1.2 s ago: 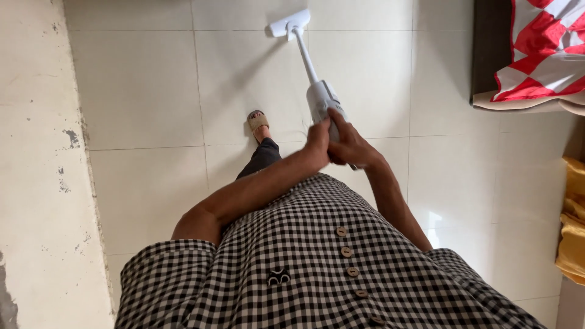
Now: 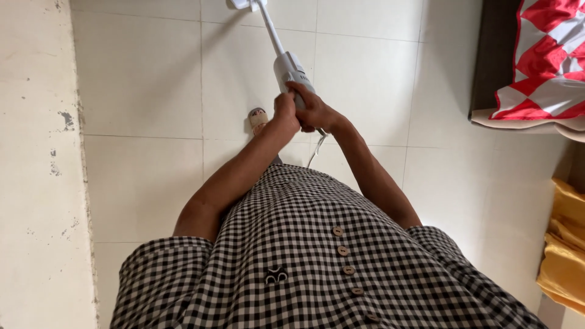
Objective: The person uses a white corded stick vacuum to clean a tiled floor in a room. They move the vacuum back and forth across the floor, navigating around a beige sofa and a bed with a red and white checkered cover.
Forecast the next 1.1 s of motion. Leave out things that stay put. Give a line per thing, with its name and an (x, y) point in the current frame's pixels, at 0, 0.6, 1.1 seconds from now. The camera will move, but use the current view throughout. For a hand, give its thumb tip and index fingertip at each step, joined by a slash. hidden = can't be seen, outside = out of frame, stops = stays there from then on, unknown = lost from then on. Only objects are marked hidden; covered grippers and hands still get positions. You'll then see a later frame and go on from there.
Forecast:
white corded stick vacuum: (288, 68) (283, 108) (270, 119)
left hand: (301, 88)/(300, 91) (292, 116)/(289, 116) (270, 126)/(281, 127)
right hand: (289, 109)/(286, 85) (297, 159)/(283, 132) (281, 169)/(276, 144)

